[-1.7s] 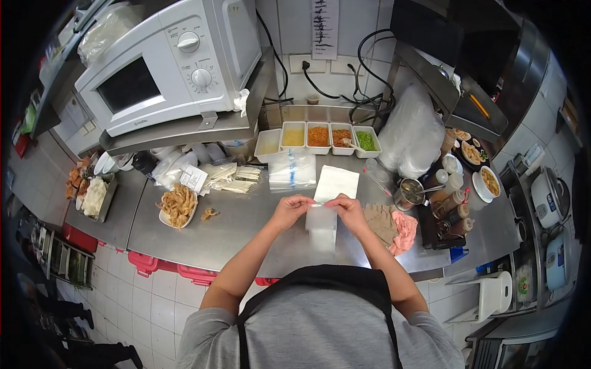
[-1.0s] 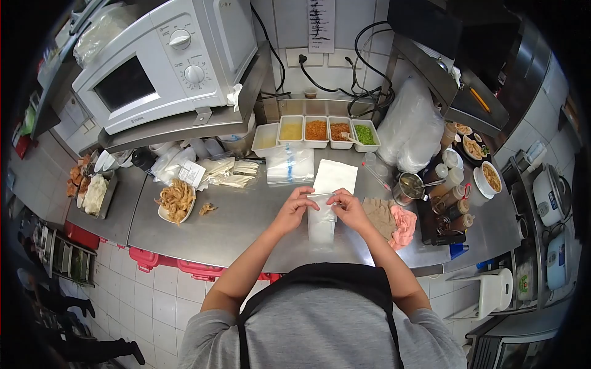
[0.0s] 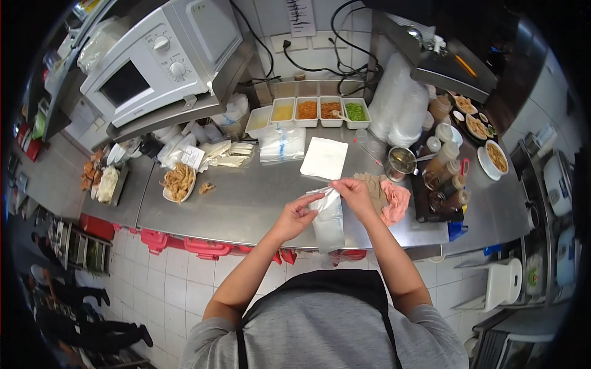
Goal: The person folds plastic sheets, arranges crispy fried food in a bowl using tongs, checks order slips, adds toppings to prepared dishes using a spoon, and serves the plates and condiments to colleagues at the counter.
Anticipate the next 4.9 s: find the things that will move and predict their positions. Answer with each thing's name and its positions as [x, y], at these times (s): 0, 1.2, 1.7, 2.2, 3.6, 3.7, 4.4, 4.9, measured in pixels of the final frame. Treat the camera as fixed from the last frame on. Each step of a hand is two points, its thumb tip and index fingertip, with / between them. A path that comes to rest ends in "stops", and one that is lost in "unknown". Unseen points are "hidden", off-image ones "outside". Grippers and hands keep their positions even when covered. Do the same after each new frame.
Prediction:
clear plastic bag with white napkin: [328, 218] [384, 244] [398, 241] [405, 220] [384, 232] [383, 234] [370, 240] [312, 226]
left hand: [315, 213]/[322, 195] [383, 259]/[383, 238] [403, 259]/[401, 239] [411, 246]/[413, 228] [399, 256]/[406, 234] [399, 254]/[398, 243] [380, 246]/[374, 245] [291, 229]/[291, 228]
right hand: [333, 185]/[330, 182] [467, 226]/[464, 226] [461, 235]/[460, 239] [437, 261]/[432, 254] [413, 249]/[414, 244] [418, 251]/[420, 246] [399, 246]/[397, 242] [359, 231]/[355, 226]

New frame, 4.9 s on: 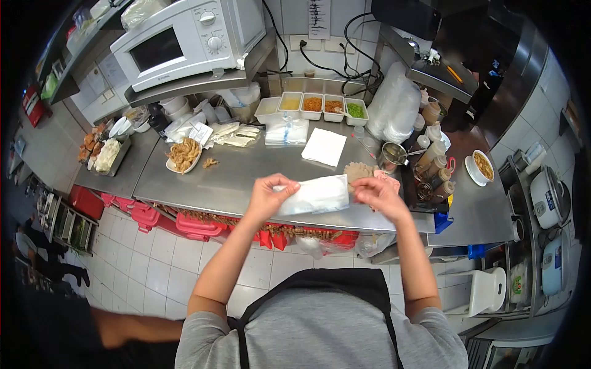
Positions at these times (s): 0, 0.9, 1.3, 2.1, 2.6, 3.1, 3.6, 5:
clear plastic bag with white napkin: [312, 196] [262, 166] [176, 126] [183, 121] stops
white bowl of crispy fried food: [184, 156] [184, 156] [184, 156] [184, 156] [174, 170] [173, 167] [171, 168] [195, 173]
metal tongs: hidden hidden hidden [388, 154] [400, 159] [228, 155] [202, 146] [195, 168]
small piece of fried food: [210, 163] [210, 163] [210, 163] [210, 163] [210, 163] [210, 163] [195, 150] hidden
left hand: [298, 187]/[297, 187] [245, 159]/[256, 160] [181, 104]/[186, 107] [171, 172]/[175, 171] [169, 193]/[173, 190] [168, 187]/[173, 185] [167, 187]/[172, 184] [191, 194]/[194, 190]
right hand: [358, 193]/[354, 191] [349, 153]/[352, 168] [346, 175]/[346, 188] [394, 154]/[397, 154] [411, 158]/[414, 164] [234, 158]/[237, 151] [205, 147]/[209, 144] [196, 177]/[195, 171]

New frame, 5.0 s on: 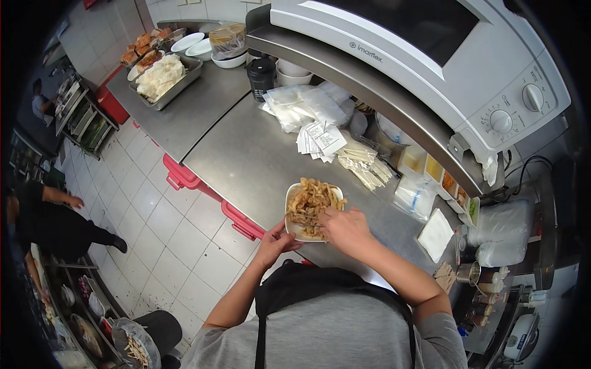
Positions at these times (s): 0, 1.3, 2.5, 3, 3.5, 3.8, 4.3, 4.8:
metal tongs: [323, 214] [326, 204] [329, 177] [341, 208] [347, 206] [356, 197] [361, 208] [360, 211]
right hand: [322, 231]/[323, 219] [337, 213]/[338, 206] [338, 184]/[338, 179] [351, 217]/[350, 208] [355, 221]/[355, 209] [363, 209]/[364, 200] [367, 219]/[367, 213] [364, 221]/[365, 215]

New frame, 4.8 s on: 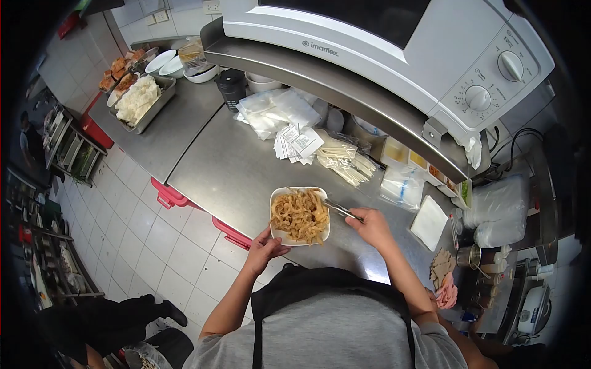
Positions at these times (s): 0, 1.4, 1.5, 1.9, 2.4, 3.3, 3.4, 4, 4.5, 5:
white bowl of crispy fried food: [299, 217] [300, 216] [300, 216] [300, 215] [297, 213] [333, 217] [336, 219] [326, 220] [332, 220] [335, 221]
metal tongs: [343, 210] [390, 245] [399, 250] [423, 242] [479, 257] [477, 259] [477, 259] hidden hidden hidden
long paper checklist with black marks: hidden hidden hidden hidden [510, 83] [510, 83] [510, 83] [507, 79] hidden [473, 252]
left hand: [279, 238]/[280, 227] [279, 238]/[278, 223] [278, 239]/[277, 223] [282, 241]/[282, 222] [274, 237]/[275, 218] [306, 236]/[313, 220] [310, 238]/[316, 222] [302, 233]/[302, 222] [308, 240]/[312, 219] [351, 229]/[355, 200]
right hand: [349, 220]/[350, 214] [390, 255]/[395, 248] [396, 259]/[402, 252] [419, 252]/[418, 249] [476, 264]/[484, 262] [479, 284]/[482, 281] [487, 260]/[489, 257] [515, 91]/[514, 104] unknown

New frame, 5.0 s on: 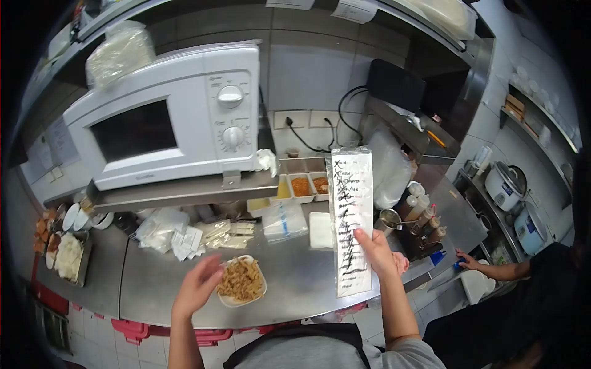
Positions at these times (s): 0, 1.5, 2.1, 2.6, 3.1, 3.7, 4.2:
long paper checklist with black marks: [353, 221] [90, 130] [98, 118] [88, 119] [83, 134] [77, 163] [77, 163]
left hand: [221, 275]/[217, 256] [82, 98]/[81, 97] [94, 88]/[93, 80] [78, 91]/[75, 77] unknown
right hand: [356, 232]/[348, 234] [160, 265]/[162, 268] [162, 253]/[168, 260] [144, 275]/[158, 278] unknown

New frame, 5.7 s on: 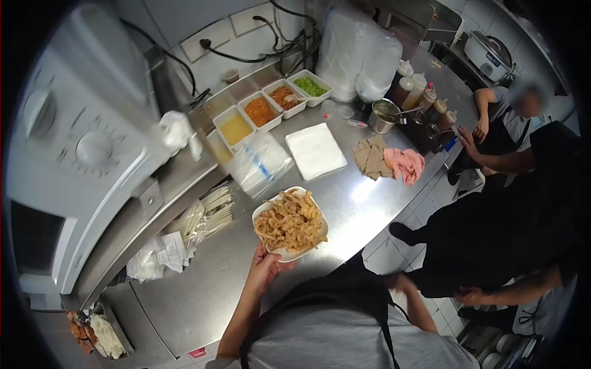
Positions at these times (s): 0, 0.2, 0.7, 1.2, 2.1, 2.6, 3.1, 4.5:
white bowl of crispy fried food: [290, 224] [323, 195] [392, 144] [457, 120] [432, 78] [431, 73] stops
left hand: [278, 256]/[273, 230] [309, 228]/[302, 203] [379, 173]/[365, 153] [403, 149]/[396, 138] [383, 190]/[372, 190] [375, 210]/[373, 209] [377, 225]/[371, 219] unknown
right hand: [390, 283]/[390, 282] [407, 199]/[403, 204] [420, 150]/[404, 146] [476, 142]/[464, 134] [436, 87]/[432, 87] [447, 88]/[443, 90] [482, 75]/[475, 71] [399, 178]/[396, 170]

